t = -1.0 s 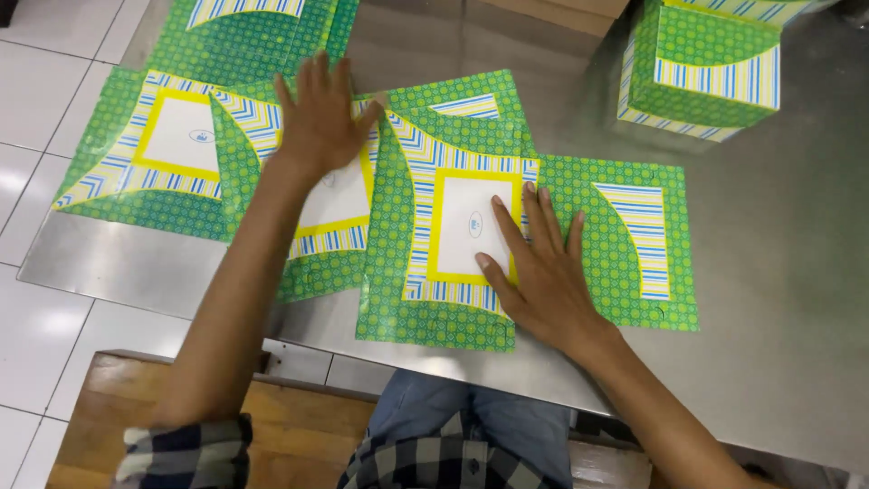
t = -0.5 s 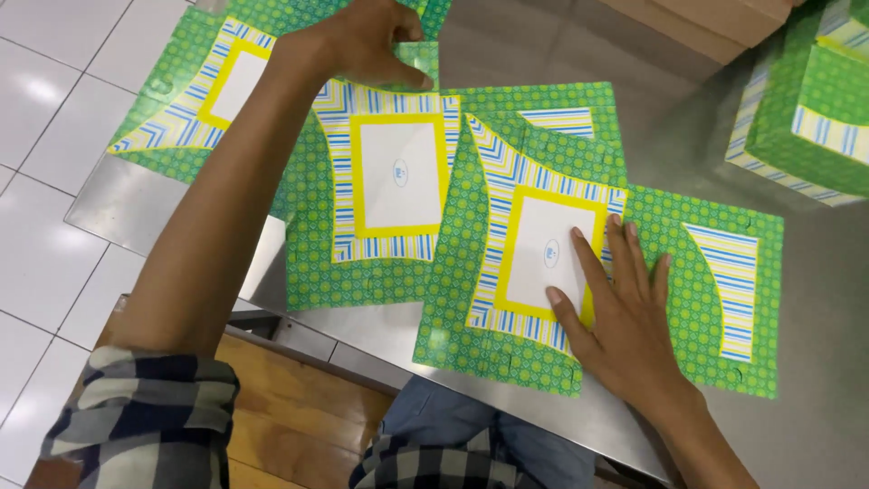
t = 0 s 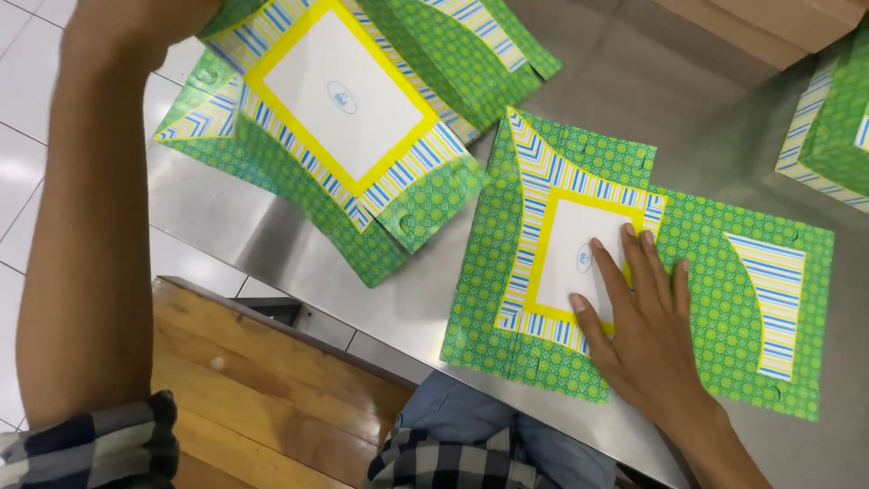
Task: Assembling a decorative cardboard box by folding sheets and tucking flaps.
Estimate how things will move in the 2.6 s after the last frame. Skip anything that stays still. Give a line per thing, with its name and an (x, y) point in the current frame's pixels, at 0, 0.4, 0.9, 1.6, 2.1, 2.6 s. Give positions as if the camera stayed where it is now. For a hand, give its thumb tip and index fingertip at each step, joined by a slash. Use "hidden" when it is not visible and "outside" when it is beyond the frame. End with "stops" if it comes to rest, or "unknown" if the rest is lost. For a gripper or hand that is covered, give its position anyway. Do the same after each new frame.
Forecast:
green patterned flat box sheet: (631, 274) (638, 284) (657, 285) (653, 297) (644, 290) (630, 284)
green patterned flat box sheet: (377, 79) (346, 92) (392, 71) (378, 140) stops
left hand: (288, 46)/(239, 17) (359, 74)/outside (382, 45)/outside (673, 276)/(665, 181) (603, 232)/(593, 144) (568, 168)/(572, 137)
right hand: (578, 305)/(594, 244) (576, 311)/(602, 241) (644, 299)/(669, 234) (763, 290)/(789, 233) (789, 279)/(823, 225) (812, 267)/(813, 245)

